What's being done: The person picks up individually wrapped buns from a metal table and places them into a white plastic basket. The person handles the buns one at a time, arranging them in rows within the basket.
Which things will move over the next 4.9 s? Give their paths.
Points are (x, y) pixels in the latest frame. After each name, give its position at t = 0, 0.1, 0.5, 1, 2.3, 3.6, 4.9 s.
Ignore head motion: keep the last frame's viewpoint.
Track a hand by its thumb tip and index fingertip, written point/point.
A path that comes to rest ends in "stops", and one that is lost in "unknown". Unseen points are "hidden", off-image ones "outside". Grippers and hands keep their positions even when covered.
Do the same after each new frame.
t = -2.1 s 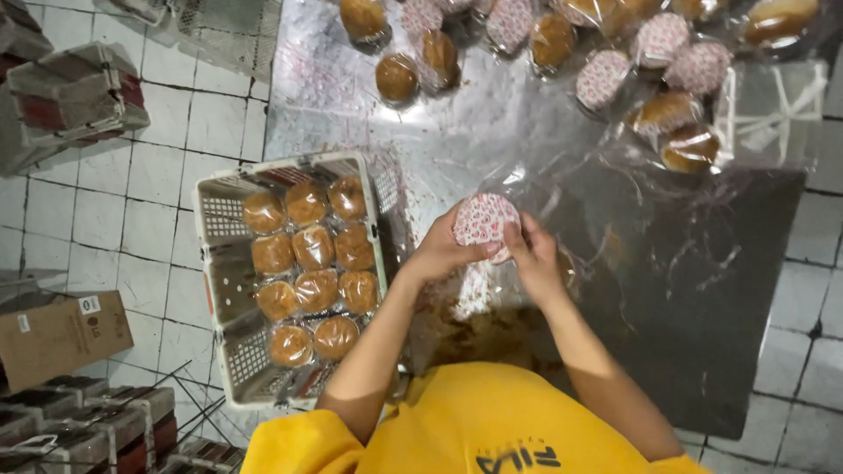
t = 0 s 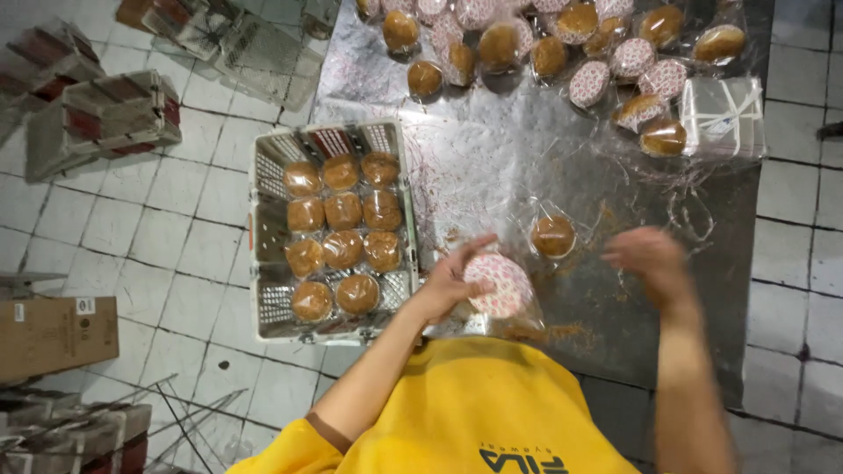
white plastic basket: (333, 232) (333, 232) (333, 232) (333, 232) (333, 232) (344, 231) (313, 130)
wrapped bun in patterned paper cup: (498, 286) (488, 269) (540, 245) (538, 305) (495, 229) (454, 244) (454, 244)
left hand: (490, 289)/(485, 232) (495, 272)/(483, 228) (542, 254)/(508, 203) (513, 230)/(517, 235) (448, 296)/(450, 275) (181, 287)/(192, 288) (240, 9)/(260, 11)
right hand: (658, 269)/(661, 270) (601, 296)/(602, 275) (547, 251)/(557, 220) (598, 250)/(602, 253) (479, 238)/(500, 205) (384, 260)/(412, 244) (370, 29)/(390, 1)

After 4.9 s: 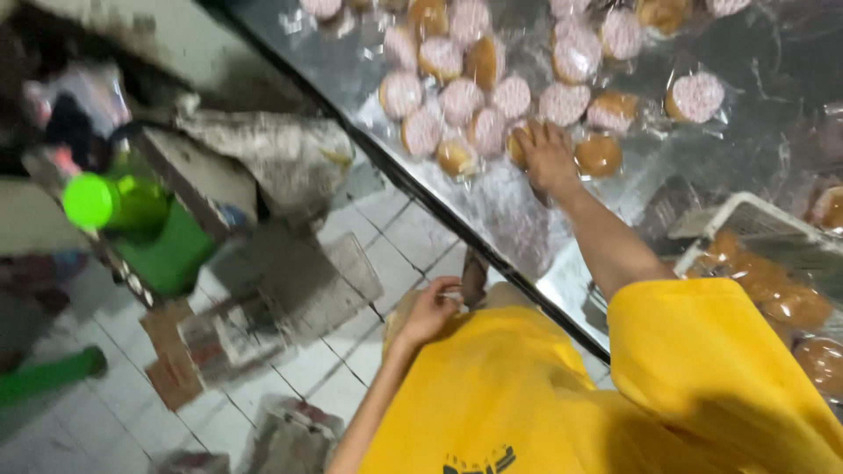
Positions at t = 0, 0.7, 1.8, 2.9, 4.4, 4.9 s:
wrapped bun in patterned paper cup: (526, 147) (510, 201) (553, 193) (517, 236) (754, 115) (754, 115)
wrapped bun in patterned paper cup: (598, 155) (598, 155) (598, 155) (598, 155) (637, 166) (622, 159)
left hand: (454, 296)/(457, 275) (503, 193)/(517, 161) (579, 175)/(578, 147) (513, 217)/(507, 219) (642, 163)/(644, 123) (635, 163)/(649, 120)
right hand: (530, 167)/(519, 127) (524, 205)/(533, 190) (642, 236)/(651, 233) (545, 213)/(555, 221) (748, 157)/(648, 155) (695, 161)/(699, 132)

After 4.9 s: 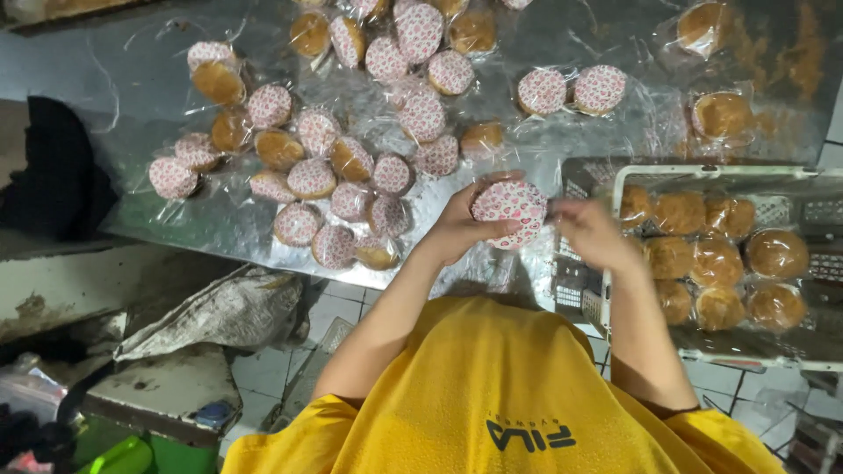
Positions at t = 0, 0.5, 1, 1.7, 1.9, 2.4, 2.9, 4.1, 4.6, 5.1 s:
wrapped bun in patterned paper cup: (508, 213) (515, 252) (453, 229) (501, 236) (488, 219) (612, 135) (669, 87) stops
wrapped bun in patterned paper cup: (541, 91) (541, 91) (541, 91) (541, 91) (541, 91) (541, 91) (531, 78) (508, 250) (500, 198) (488, 231)
left hand: (517, 229)/(508, 177) (515, 267)/(502, 181) (459, 231)/(435, 172) (468, 178)/(474, 181) (457, 209)/(454, 210) (522, 178)/(534, 168) (474, 212)/(482, 198) (508, 274)/(496, 185) (488, 239)/(469, 173) (469, 180)/(471, 181)
right hand: (563, 207)/(549, 188) (512, 179)/(513, 183) (539, 247)/(538, 228) (531, 181)/(540, 189) (515, 208)/(525, 211) (593, 159)/(562, 162) (526, 111)/(529, 65) (612, 153)/(613, 152) (489, 241)/(511, 181) (503, 244)/(496, 204)

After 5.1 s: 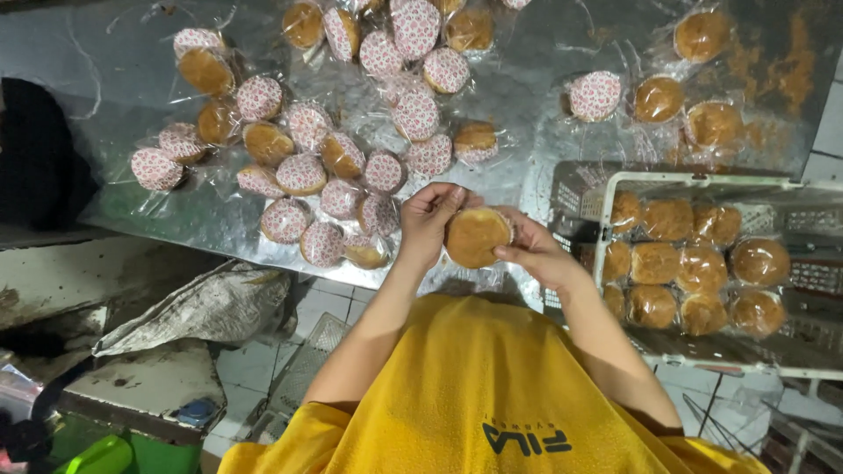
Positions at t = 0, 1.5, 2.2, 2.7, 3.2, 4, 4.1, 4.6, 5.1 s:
wrapped bun in patterned paper cup: (478, 237) (679, 104) (642, 149) stops
wrapped bun in patterned paper cup: (474, 142) (474, 137) (478, 230) (494, 277) (462, 254) (527, 250) (525, 240) (484, 186) (621, 100)
left hand: (460, 187)/(462, 187) (447, 235)/(446, 223) (489, 246)/(479, 201) (499, 280)/(490, 203) (454, 230)/(444, 182) (478, 191)/(479, 197) (471, 182)/(477, 191) (459, 201)/(453, 201) (529, 162)/(535, 138)
right hand: (492, 252)/(487, 210) (462, 158)/(474, 135) (525, 217)/(531, 213) (496, 199)/(511, 203) (559, 242)/(551, 234) (551, 185)/(556, 191) (549, 181)/(555, 188) (511, 202)/(515, 201) (560, 144)/(545, 139)

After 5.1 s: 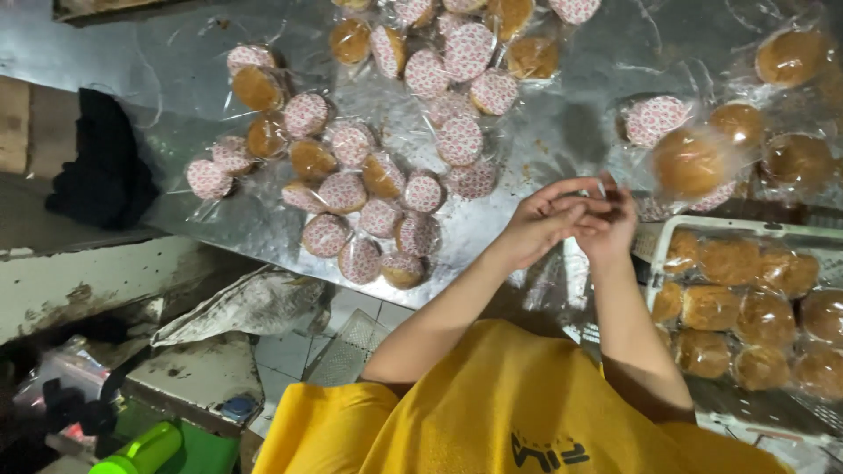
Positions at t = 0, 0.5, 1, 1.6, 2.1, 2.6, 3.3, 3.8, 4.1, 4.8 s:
wrapped bun in patterned paper cup: (690, 161) (668, 19) stops
wrapped bun in patterned paper cup: (458, 140) (452, 151) (523, 267) (544, 354) (535, 287) (542, 329) (465, 297) (552, 279) (529, 297) (522, 214)
left hand: (579, 210)/(587, 182) (438, 236)/(415, 208) (524, 287)/(516, 236) (442, 256)/(532, 285) (543, 342)/(524, 242) (541, 361)/(540, 251) (466, 299)/(455, 243) (530, 259)/(528, 220) (513, 226)/(519, 229) (501, 218)/(492, 218)
right hand: (613, 182)/(597, 173) (437, 180)/(459, 131) (523, 295)/(538, 257) (559, 378)/(522, 309) (547, 305)/(563, 264) (546, 273)/(554, 265) (585, 293)/(572, 280) (551, 289)/(554, 258) (578, 248)/(583, 257) (555, 222)/(565, 224)

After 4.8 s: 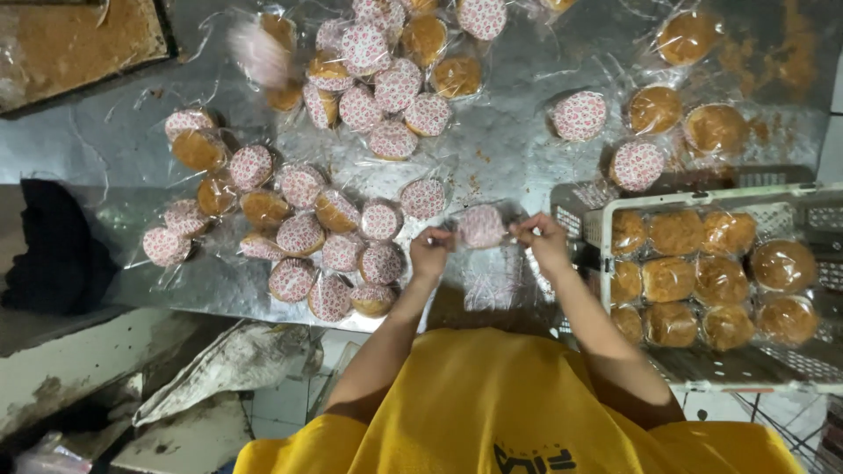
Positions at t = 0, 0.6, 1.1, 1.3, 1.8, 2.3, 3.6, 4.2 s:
wrapped bun in patterned paper cup: (479, 226) (619, 136) stops
wrapped bun in patterned paper cup: (423, 199) (423, 199) (425, 274) (450, 339) (466, 343) (463, 315) (404, 423) (469, 363)
left hand: (460, 234)/(451, 236) (479, 253)/(487, 230) (403, 287)/(410, 260) (383, 304)/(448, 286) (472, 327)/(470, 295) (472, 329)/(444, 273) (438, 361)/(419, 283) (468, 301)/(431, 240)
right hand: (511, 229)/(520, 230) (444, 210)/(438, 185) (431, 284)/(423, 239) (459, 350)/(437, 311) (483, 346)/(488, 271) (496, 313)/(487, 284) (600, 285)/(585, 290) (489, 312)/(490, 263)

